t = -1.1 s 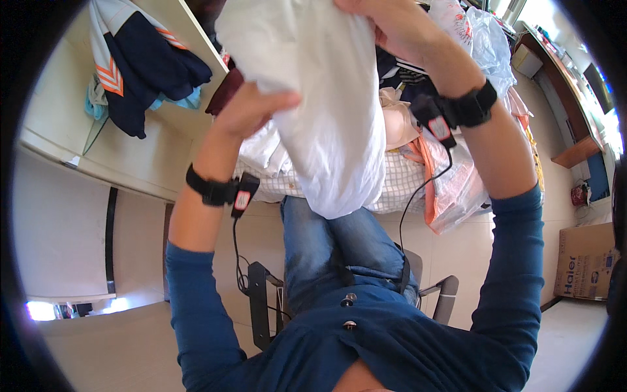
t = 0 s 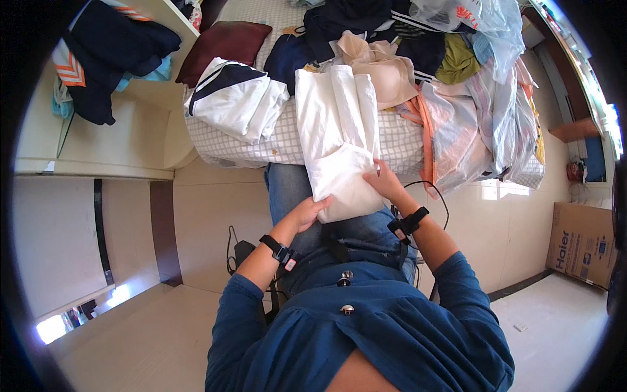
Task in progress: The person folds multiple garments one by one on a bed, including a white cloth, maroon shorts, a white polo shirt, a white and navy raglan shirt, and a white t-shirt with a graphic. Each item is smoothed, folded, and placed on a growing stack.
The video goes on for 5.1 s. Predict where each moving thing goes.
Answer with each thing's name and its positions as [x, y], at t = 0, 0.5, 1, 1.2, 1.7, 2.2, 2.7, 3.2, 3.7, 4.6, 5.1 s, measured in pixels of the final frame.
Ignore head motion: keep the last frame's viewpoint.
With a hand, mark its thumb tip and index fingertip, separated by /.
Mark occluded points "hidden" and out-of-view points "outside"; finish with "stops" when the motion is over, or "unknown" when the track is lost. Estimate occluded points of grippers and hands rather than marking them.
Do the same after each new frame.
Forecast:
white garment: [339, 142] [342, 168] [340, 133] [342, 133] [262, 82] [228, 81] stops
beige bra: [384, 73] [384, 73] [384, 73] [384, 73] [384, 73] [377, 79] [365, 65] [342, 142] [211, 0] [235, 33] [235, 33]
navy garment with white-striped cuffs: [419, 44] [419, 44] [419, 44] [419, 44] [419, 44] [419, 44] [419, 44] [419, 44] [419, 44] [416, 50] [393, 35]
left hand: [331, 196]/[336, 196] [321, 200]/[336, 208] [301, 128]/[289, 124] [326, 135]/[305, 131] [242, 111]/[237, 102] [215, 87]/[192, 82] [286, 86]/[271, 72] [314, 126]/[336, 122] outside [281, 101]/[282, 95] [317, 184]/[319, 179]
right hand: [368, 171]/[369, 159] [376, 207]/[362, 192] [367, 131]/[372, 127] [372, 130]/[383, 126] [355, 85]/[343, 79] [401, 91]/[419, 95] [362, 73]/[360, 70] [343, 116]/[332, 105] [364, 109]/[358, 104] [420, 62]/[434, 67] [420, 82]/[428, 78]

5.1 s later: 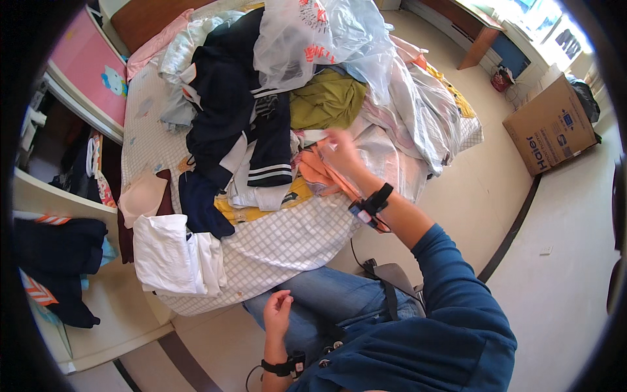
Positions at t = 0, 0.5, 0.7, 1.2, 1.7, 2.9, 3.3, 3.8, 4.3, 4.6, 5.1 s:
white plastic bag with red print: [323, 41] [315, 35] [410, 50] [426, 79] stops
olive green t-shirt: [327, 100] [327, 100] [327, 100] [327, 100] [319, 100] [287, 310] [286, 295] [291, 287] [290, 252] [286, 263] [294, 294]
left hand: [288, 297]/[288, 292] [291, 294]/[290, 287] [290, 293]/[288, 286] [299, 290]/[298, 283] [291, 292]/[291, 286] [244, 297]/[249, 281] [273, 302]/[259, 293] [243, 321]/[240, 314] [259, 313]/[244, 301] [316, 308]/[286, 295] [260, 334]/[252, 328]
right hand: [318, 149]/[324, 137] [383, 52]/[383, 43] [470, 81]/[477, 77] [441, 103]/[448, 99] [331, 82]/[331, 83] [324, 269]/[309, 253] [340, 223]/[337, 223] [333, 147]/[329, 134] [332, 296]/[328, 287] [319, 311]/[316, 299] [330, 340]/[326, 332]

